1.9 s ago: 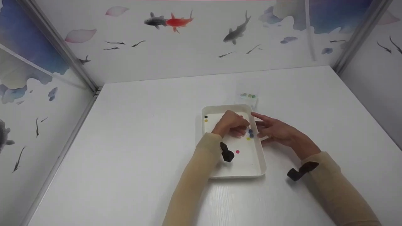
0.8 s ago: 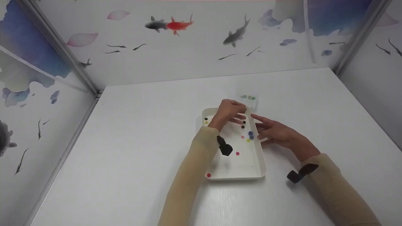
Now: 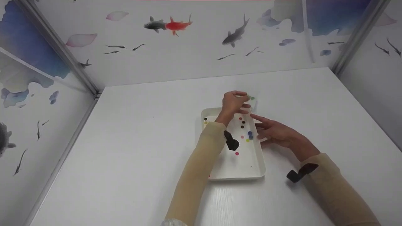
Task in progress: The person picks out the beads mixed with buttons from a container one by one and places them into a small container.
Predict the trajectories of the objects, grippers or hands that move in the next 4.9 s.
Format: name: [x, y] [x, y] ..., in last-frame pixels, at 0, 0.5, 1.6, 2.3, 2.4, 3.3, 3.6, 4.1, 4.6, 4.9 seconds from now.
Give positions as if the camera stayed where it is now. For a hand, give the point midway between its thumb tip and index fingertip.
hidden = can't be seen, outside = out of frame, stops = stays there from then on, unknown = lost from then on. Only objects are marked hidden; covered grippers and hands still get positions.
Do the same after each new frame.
left hand: [251, 97] [250, 94] [249, 93] [245, 100] [245, 101] [251, 125] [253, 129] [253, 132] stops

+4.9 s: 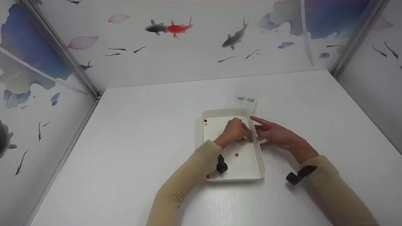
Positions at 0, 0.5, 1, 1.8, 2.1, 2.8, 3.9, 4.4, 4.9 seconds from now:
blue glass bead: [250, 136] hidden hidden hidden hidden hidden [241, 96] [241, 99] hidden
left hand: [253, 136] [251, 132] [251, 129] [251, 116] [249, 110] [245, 99] [244, 96] [243, 95] [248, 98]

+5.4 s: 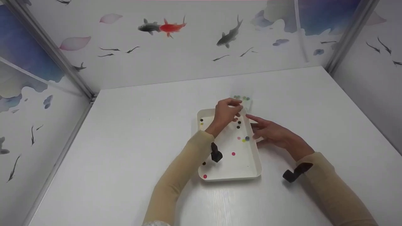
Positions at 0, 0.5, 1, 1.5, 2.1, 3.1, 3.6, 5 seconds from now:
blue glass bead: [247, 138] [247, 138] [247, 138] [247, 138] [247, 137] [246, 133] hidden [235, 102]
left hand: [244, 105] [247, 116] [248, 128] [251, 133] [250, 136] [248, 133] [246, 124] [237, 102]

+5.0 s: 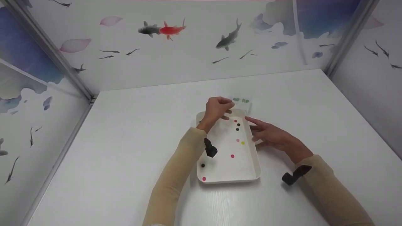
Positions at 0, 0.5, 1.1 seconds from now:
left hand: [236, 104] [236, 101] [240, 96]

